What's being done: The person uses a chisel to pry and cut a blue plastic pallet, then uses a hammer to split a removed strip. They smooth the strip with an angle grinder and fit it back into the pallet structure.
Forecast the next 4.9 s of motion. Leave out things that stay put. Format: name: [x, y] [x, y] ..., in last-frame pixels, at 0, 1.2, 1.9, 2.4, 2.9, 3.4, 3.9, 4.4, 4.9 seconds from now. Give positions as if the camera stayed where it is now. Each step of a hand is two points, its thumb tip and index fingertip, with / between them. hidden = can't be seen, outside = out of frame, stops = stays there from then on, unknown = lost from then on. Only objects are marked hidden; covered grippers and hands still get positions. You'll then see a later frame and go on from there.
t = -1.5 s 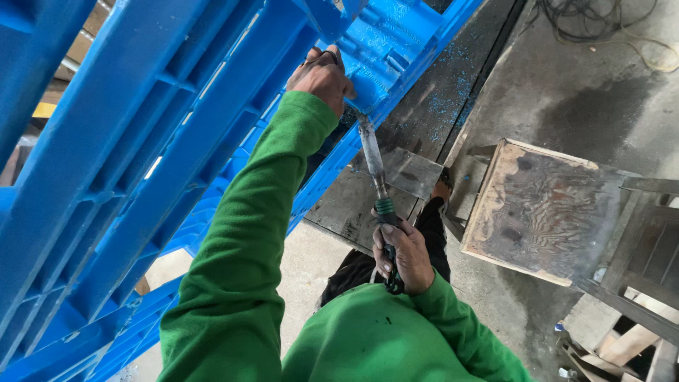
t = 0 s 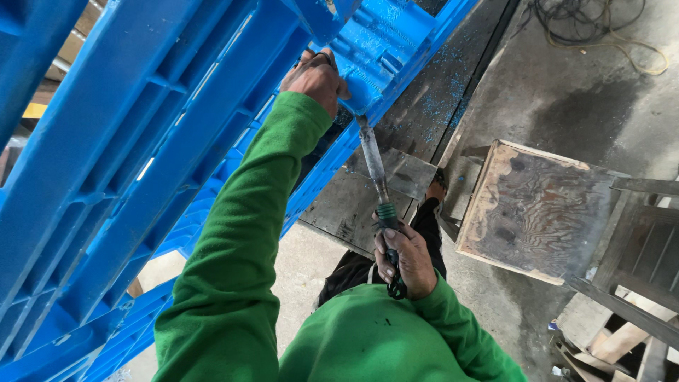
soldering iron with green handle and chisel tip: [383, 198] [396, 169] [492, 137] [447, 117] [445, 67] [431, 55] [445, 32] [444, 25] outside
left hand: [343, 85]/[345, 77] [288, 153]/[300, 144] [295, 117]/[279, 110] [348, 84]/[318, 59] [340, 72]/[312, 52] [326, 75]/[301, 59] [330, 78]/[283, 67] [343, 84]/[287, 68] [306, 95]/[270, 85]
right hand: [390, 233]/[377, 220] [425, 189]/[409, 170] [511, 175]/[502, 147] [474, 145]/[465, 112] [480, 65]/[471, 87] [463, 47]/[450, 65] [478, 18]/[456, 35] [488, 11]/[470, 35] outside

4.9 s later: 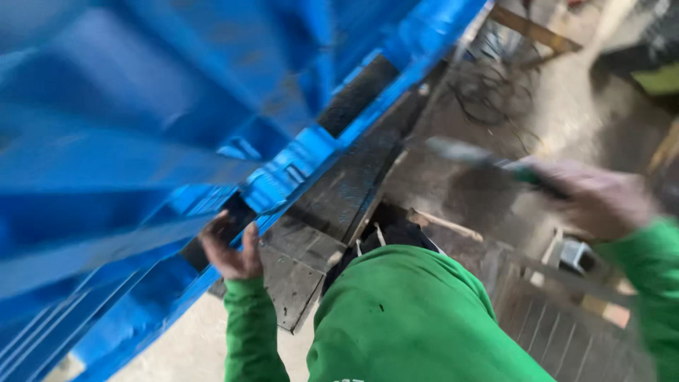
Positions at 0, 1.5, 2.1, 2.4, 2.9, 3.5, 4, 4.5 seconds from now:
soldering iron with green handle and chisel tip: [509, 168] outside outside outside outside outside stops
left hand: [253, 226]/[223, 218] outside outside outside outside outside outside outside
right hand: [498, 209]/[487, 172] outside outside outside outside outside outside outside

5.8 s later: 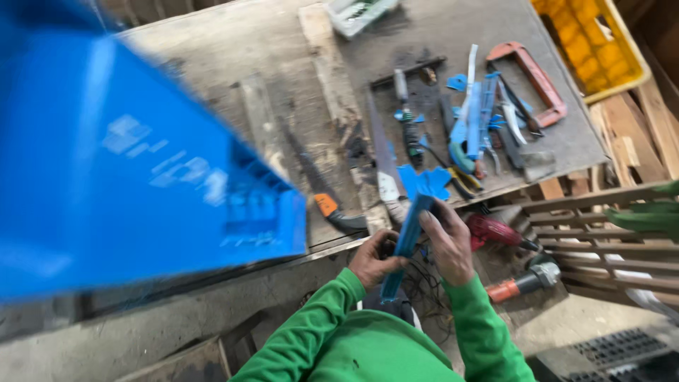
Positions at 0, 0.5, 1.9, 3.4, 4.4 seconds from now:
ribbed blue plastic strip: [406, 246] [263, 312] [60, 322] [243, 321] outside
hand saw with white wrapped handle: [383, 159] [383, 159] hidden [413, 159] [293, 363]
left hand: [408, 261]/[406, 240] [231, 364]/[214, 335] [51, 336]/[64, 334] [236, 349]/[243, 328] outside
right hand: [426, 214]/[423, 198] [247, 349]/[241, 314] [212, 363]/[213, 342] [431, 218]/[425, 194] outside

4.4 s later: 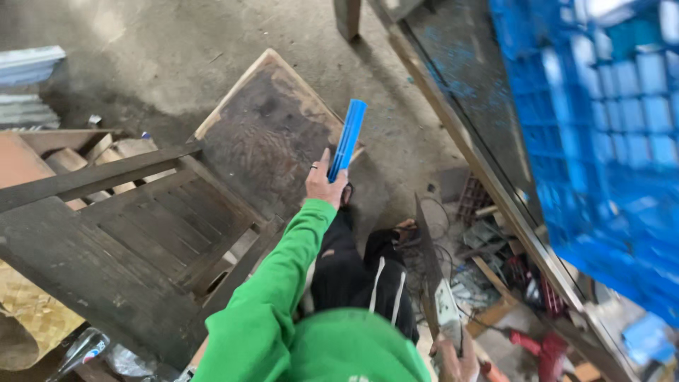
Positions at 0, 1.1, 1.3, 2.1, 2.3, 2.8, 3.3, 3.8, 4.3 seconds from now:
ribbed blue plastic strip: [346, 143] [320, 108] [320, 110] [318, 111] [320, 113] [316, 106] [317, 92] [315, 91] [311, 81]
hand saw with white wrapped handle: [438, 278] [352, 126] [343, 128] [336, 146] [323, 109] [302, 58] [328, 94] [320, 90] [325, 98]
left hand: [343, 171]/[326, 151] [332, 114]/[302, 96] [330, 115]/[305, 97] [328, 116]/[304, 99] [328, 117]/[305, 100] [322, 120]/[303, 99] [325, 105]/[302, 86] [326, 102]/[301, 87] [321, 96]/[296, 82]
right hand: [444, 339]/[455, 323] [355, 149]/[365, 140] [344, 149]/[354, 140] [328, 165]/[340, 147] [318, 129]/[325, 113] [301, 82]/[307, 68] [330, 115]/[337, 99] [317, 100]/[325, 80] [319, 116]/[328, 99]

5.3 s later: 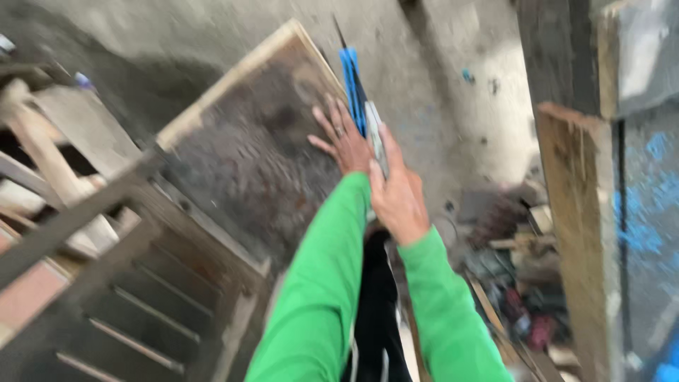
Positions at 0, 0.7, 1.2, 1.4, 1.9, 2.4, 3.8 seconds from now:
ribbed blue plastic strip: [356, 104] [352, 111] [343, 89] [335, 92] [333, 88] [338, 76] [336, 81]
hand saw with white wrapped handle: [367, 104] [378, 141] [370, 133] [377, 175] [373, 169] [373, 156] [349, 101]
left hand: [366, 129]/[335, 103] [367, 119]/[328, 84] [364, 130]/[326, 104] [362, 126]/[320, 107] [355, 122]/[317, 97] [357, 124]/[322, 96] [357, 126]/[321, 103]
right hand: [380, 187]/[390, 150] [399, 194]/[408, 151] [388, 202]/[398, 161] [401, 255]/[413, 212] [393, 241]/[403, 197] [384, 220]/[393, 174] [363, 165]/[370, 122]

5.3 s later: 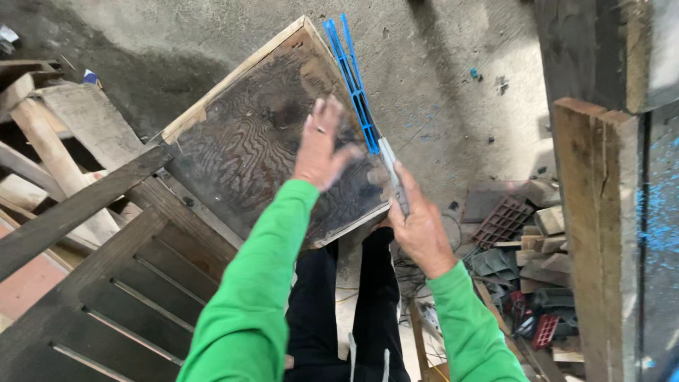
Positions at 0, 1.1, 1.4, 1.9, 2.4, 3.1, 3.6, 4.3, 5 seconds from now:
ribbed blue plastic strip: [354, 87] [358, 85] [362, 77] [353, 88] [346, 83] [358, 71] [352, 75] [365, 34] [359, 31]
hand saw with white wrapped handle: [380, 138] [379, 149] [376, 151] [359, 158] [356, 141] [372, 136] [374, 198] [369, 178] [365, 121]
left hand: [363, 150]/[332, 97] outside/[370, 9] outside/[371, 7] outside/[362, 7] outside outside outside outside outside
right hand: [391, 202]/[400, 162] [388, 224]/[403, 192] [370, 215]/[390, 182] [355, 222]/[374, 185] [353, 215]/[373, 182] [365, 227]/[386, 193] [372, 261]/[393, 229] [365, 240]/[385, 214] [363, 208]/[384, 175]

